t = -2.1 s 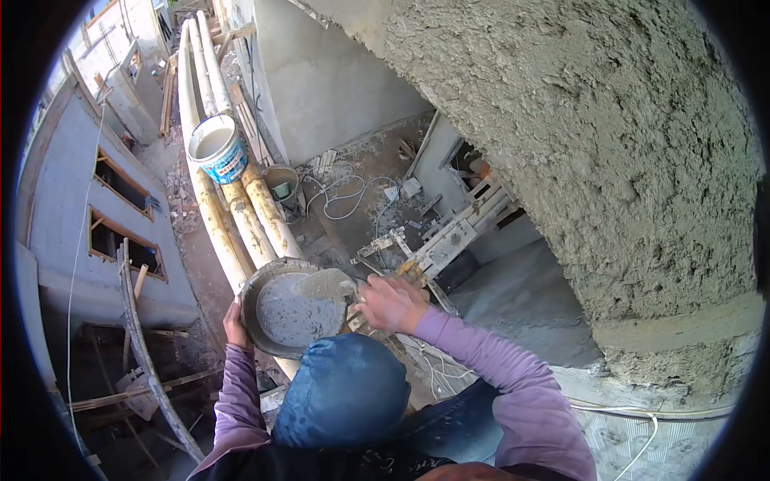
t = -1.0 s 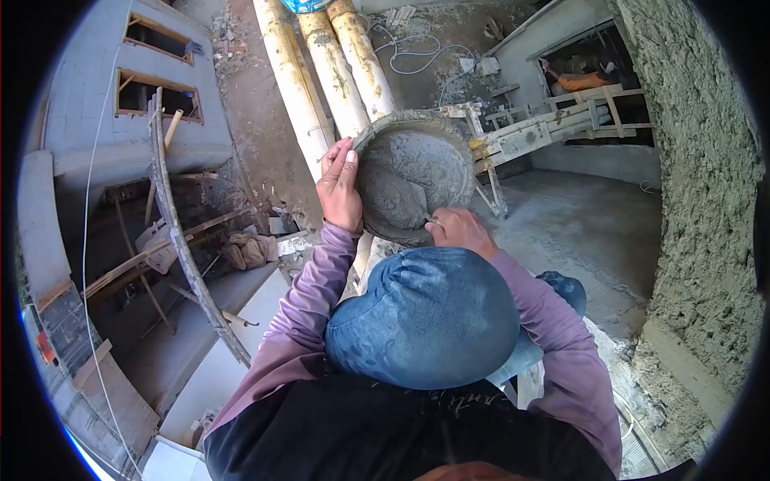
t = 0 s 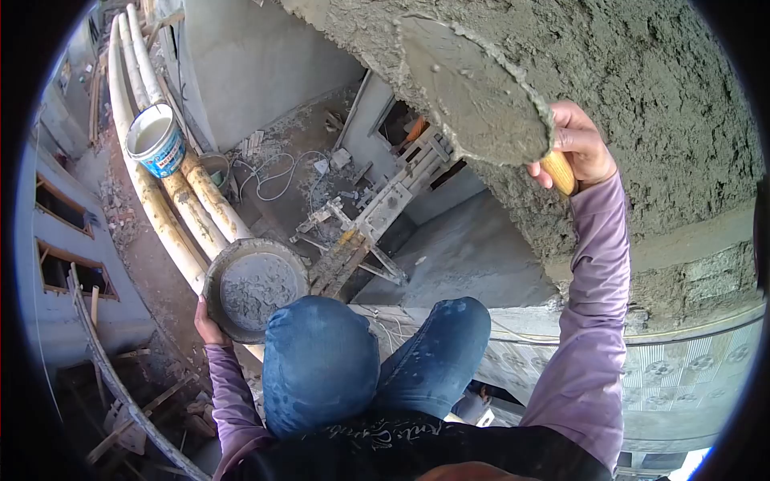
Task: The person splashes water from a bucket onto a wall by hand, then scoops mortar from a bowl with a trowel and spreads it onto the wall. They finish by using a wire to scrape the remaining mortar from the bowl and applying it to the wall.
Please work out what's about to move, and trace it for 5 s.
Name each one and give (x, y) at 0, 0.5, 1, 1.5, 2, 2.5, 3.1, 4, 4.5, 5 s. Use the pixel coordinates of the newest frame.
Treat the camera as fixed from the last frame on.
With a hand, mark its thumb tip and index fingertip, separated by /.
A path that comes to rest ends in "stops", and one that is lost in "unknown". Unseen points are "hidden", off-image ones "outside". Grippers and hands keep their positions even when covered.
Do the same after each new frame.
metal trowel with wooden handle: (496, 111) (502, 116) (524, 102) (538, 101) (557, 118) (526, 114) (333, 77) (290, 257) (280, 290) (227, 127)
left hand: (200, 296)/(210, 285) (201, 291)/(208, 280) (199, 296)/(208, 284) (200, 296)/(209, 284) (200, 298)/(209, 285) (199, 295)/(211, 285) (199, 298)/(210, 286) (216, 278)/(217, 268) (212, 283)/(213, 273) (200, 293)/(207, 282)
right hand: (543, 132)/(524, 143) (516, 120)/(515, 128) (535, 120)/(529, 129) (568, 143)/(587, 133) (566, 144)/(557, 151) (543, 132)/(545, 141) (428, 88)/(430, 85) (314, 271)/(319, 263) (310, 301)/(314, 293) (302, 129)/(314, 124)

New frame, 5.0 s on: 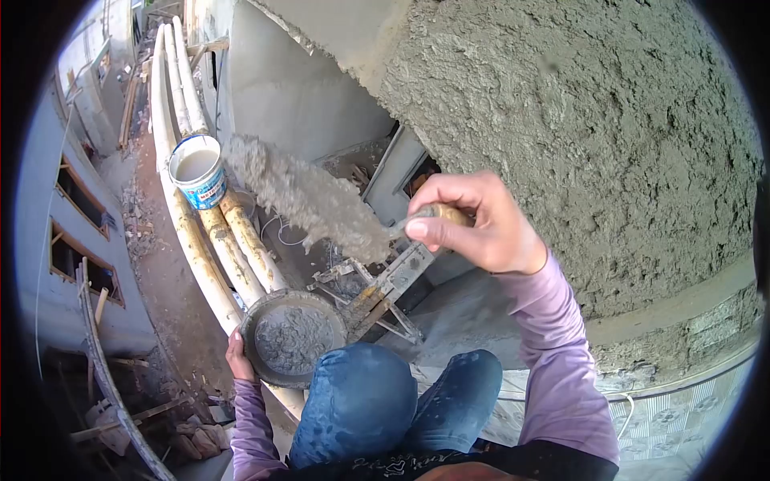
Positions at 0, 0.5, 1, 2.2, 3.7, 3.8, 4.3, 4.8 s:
metal trowel with wooden handle: (337, 210) (481, 226) (331, 343) (373, 27) (470, 50) (426, 35) (486, 49) (409, 46)
left hand: (235, 333)/(242, 324) (241, 328)/(246, 317) (262, 317)/(263, 307) (236, 325)/(243, 319) stops
right hand: (412, 230)/(416, 223) (500, 255)/(507, 255) (351, 355)/(354, 346) (405, 31)/(401, 48) (494, 67)/(515, 64) (456, 53)/(478, 48) (492, 58)/(489, 74) (420, 44)/(441, 56)

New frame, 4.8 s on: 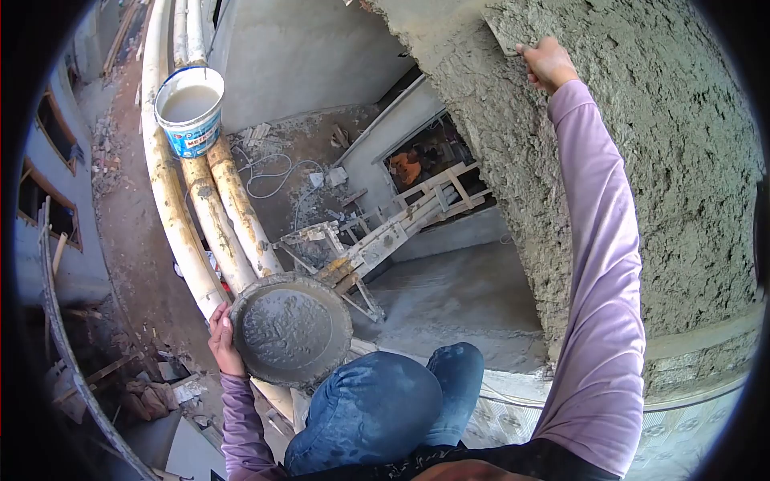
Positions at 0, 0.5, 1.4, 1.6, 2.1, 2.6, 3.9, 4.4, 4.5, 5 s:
metal trowel with wooden handle: (503, 41) (588, 32) (477, 51) (480, 35) (587, 19) (357, 301) (334, 336) (606, 107) (637, 46) (447, 257)
gray mortar bucket with wire handle: (289, 329) (289, 329) (288, 330) (288, 329) (291, 328) (318, 335) (312, 338) (293, 331) (292, 330) (305, 330)
left hand: (223, 320)/(232, 308) (225, 319)/(233, 308) (224, 320)/(231, 307) (224, 318)/(231, 307) (225, 319)/(235, 307) (259, 323)/(266, 307) (251, 329)/(254, 313) (228, 328)/(233, 314) (228, 327)/(233, 312) (244, 331)/(247, 313)
right hand: (516, 44)/(531, 66) (603, 49)/(619, 57) (486, 47)/(492, 62) (490, 39)/(501, 53) (599, 26)/(611, 36) (380, 338)/(381, 324) (366, 361)/(370, 353) (653, 185)/(627, 182) (671, 90)/(647, 102) (472, 289)/(477, 279)

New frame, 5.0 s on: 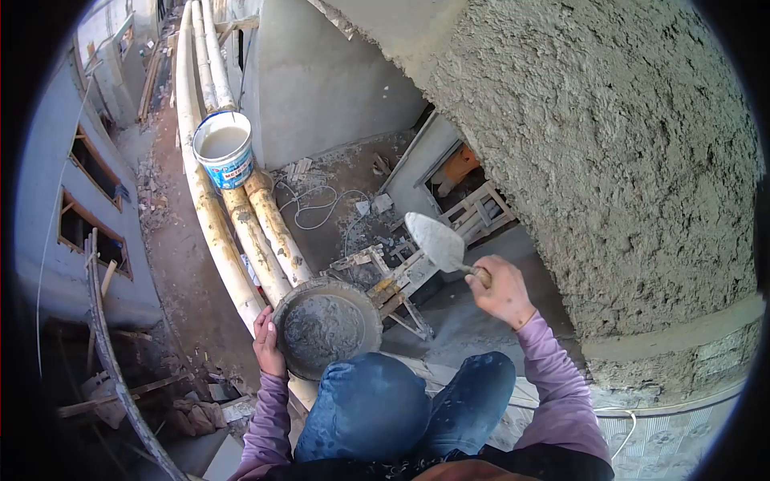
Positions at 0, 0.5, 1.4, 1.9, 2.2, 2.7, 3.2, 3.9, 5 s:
metal trowel with wooden handle: (445, 250) (363, 326) (612, 115) (464, 267) (365, 341) (438, 310) (670, 272) (449, 310) (510, 267)
gray mortar bucket with wire handle: (326, 327) (339, 330) (318, 332) (333, 333) (343, 332) (318, 332) (320, 334) (361, 322) (534, 248)
left hand: (271, 325)/(275, 312) (289, 328)/(290, 314) (256, 331)/(263, 321) (281, 332)/(281, 318) (293, 328)/(295, 315) (258, 331)/(267, 320) (266, 345)/(271, 339) (316, 346)/(321, 340) (517, 289)/(529, 282)
right hand: (472, 279)/(478, 269) (387, 350)/(386, 339) (662, 183)/(638, 194) (490, 298)/(495, 286) (382, 356)/(380, 345) (486, 338)/(495, 318) (671, 289)/(656, 293) (475, 335)/(476, 324) (536, 297)/(537, 288)

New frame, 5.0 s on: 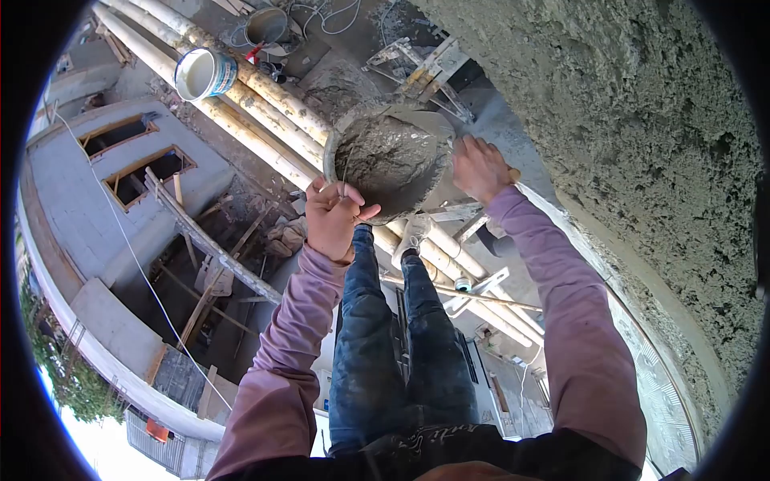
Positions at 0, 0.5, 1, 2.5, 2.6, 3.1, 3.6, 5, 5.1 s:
metal trowel with wooden handle: (431, 130) (440, 179) (439, 191) (496, 196) (447, 179) (419, 188) (546, 170) (469, 254) (495, 234)
gray mortar bucket with wire handle: (389, 159) (429, 187) (430, 188) (400, 198) (408, 199) (392, 194) (357, 212) (423, 225) (420, 226)
left hand: (355, 203)/(359, 202) (400, 221)/(404, 219) (412, 221)/(402, 200) (391, 228)/(391, 226) (397, 229)/(382, 217) (375, 227)/(377, 218) (344, 245)/(347, 247) (407, 254)/(387, 235) (407, 255)/(393, 239)
right hand: (455, 159)/(460, 149) (466, 205)/(473, 195) (447, 213)/(449, 200) (513, 227)/(519, 218) (464, 208)/(473, 200) (443, 216)/(449, 205) (539, 154)/(538, 167) (506, 278)/(508, 274) (524, 238)/(522, 249)

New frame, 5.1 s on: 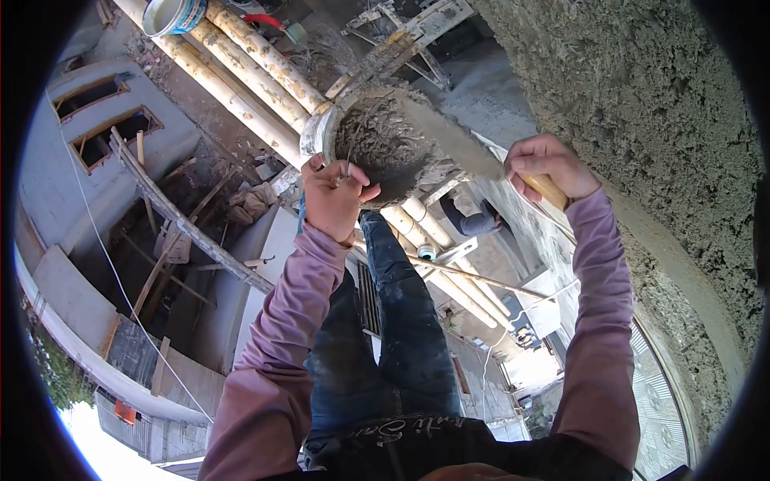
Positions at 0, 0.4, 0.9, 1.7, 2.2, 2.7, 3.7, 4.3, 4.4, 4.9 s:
metal trowel with wooden handle: (475, 154) (465, 154) (423, 131) (488, 160) (434, 151) (492, 188) (454, 165) (492, 185) (460, 163) (474, 173)
gray mortar bucket with wire handle: (375, 144) (386, 136) (370, 115) (356, 122) (424, 132) (414, 144) (415, 132) (407, 146) (433, 162) (453, 155)
left hand: (356, 180)/(339, 161) (370, 174)/(350, 151) (356, 148)/(333, 129) (346, 165)/(319, 140) (405, 175)/(409, 176) (396, 173)/(373, 152) (396, 163)/(369, 137) (394, 192)/(370, 162) (414, 210)/(393, 175) (426, 190)/(407, 167)
right hand: (516, 160)/(512, 178) (487, 192)/(495, 183) (444, 169)/(452, 161) (503, 202)/(512, 193) (461, 196)/(466, 185) (533, 203)/(531, 212) (482, 206)/(491, 195) (506, 227)/(515, 221) (458, 193)/(469, 187) (494, 211)/(501, 202)

